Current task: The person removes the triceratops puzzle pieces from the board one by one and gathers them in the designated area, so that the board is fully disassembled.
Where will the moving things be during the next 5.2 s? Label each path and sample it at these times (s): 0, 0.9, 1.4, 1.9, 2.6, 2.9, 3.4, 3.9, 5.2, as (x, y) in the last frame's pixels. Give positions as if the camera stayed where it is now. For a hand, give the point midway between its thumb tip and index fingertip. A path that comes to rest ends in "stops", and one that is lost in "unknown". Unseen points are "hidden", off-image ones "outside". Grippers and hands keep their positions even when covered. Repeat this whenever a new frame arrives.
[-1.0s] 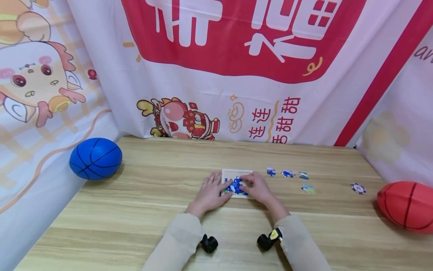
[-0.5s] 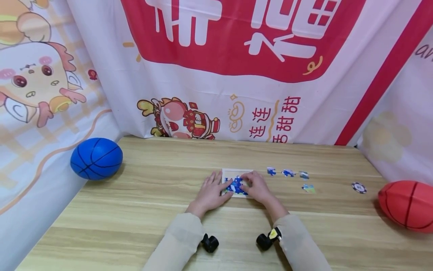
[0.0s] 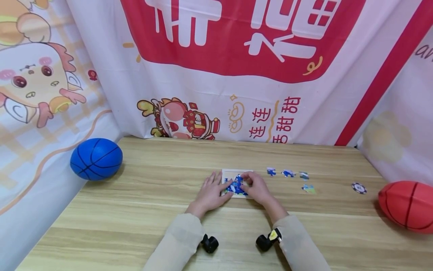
dark blue puzzle piece: (238, 181) (239, 179) (252, 174) (277, 174) (294, 183) (291, 186) stops
right hand: (237, 181) (238, 179) (252, 173) (277, 174) (293, 183) (291, 184) (290, 183) (290, 183) (250, 171)

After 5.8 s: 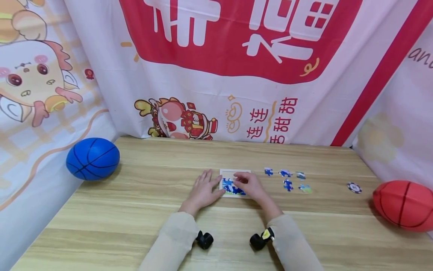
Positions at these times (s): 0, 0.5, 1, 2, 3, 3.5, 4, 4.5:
light blue puzzle piece: (227, 182) (228, 182) (229, 181) (245, 175) (276, 180) (272, 184) stops
right hand: (230, 179) (227, 181) (227, 181) (244, 174) (274, 179) (272, 184) (271, 183) (272, 179)

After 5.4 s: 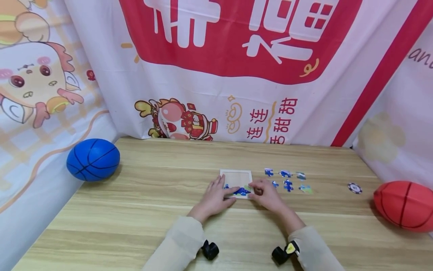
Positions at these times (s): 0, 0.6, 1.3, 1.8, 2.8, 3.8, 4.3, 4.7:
blue and green corner puzzle piece: (246, 190) (247, 191) (247, 190) (254, 189) (305, 196) (312, 203) stops
right hand: (245, 190) (244, 192) (245, 190) (252, 188) (304, 196) (310, 202) (310, 201) (300, 188)

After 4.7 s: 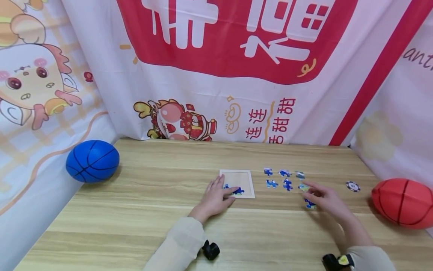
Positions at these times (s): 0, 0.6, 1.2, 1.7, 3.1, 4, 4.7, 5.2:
blue and white edge puzzle piece: (239, 191) (239, 191) (239, 191) (237, 191) (238, 190) (254, 186) (294, 192) (296, 200)
right hand: (299, 187) (258, 184) (238, 187) (235, 191) (235, 190) (254, 185) (293, 191) (295, 198)

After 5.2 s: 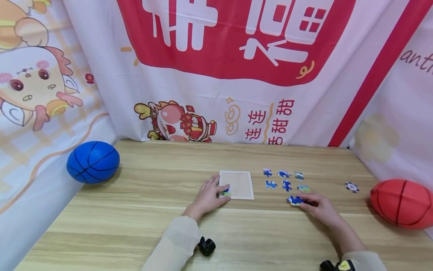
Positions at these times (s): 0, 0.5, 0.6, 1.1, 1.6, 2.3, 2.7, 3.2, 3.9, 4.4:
green, blue and white corner puzzle piece: (226, 192) (226, 192) (226, 192) (226, 192) (226, 192) (226, 192) (226, 190) (227, 189) (235, 186) (258, 186)
left hand: (227, 191) (227, 191) (227, 190) (227, 190) (219, 185) (218, 185) unknown
right hand: (294, 198) (291, 200) (291, 200) (288, 190) (254, 182) (227, 189) (225, 190) (225, 190) (234, 185) (256, 185)

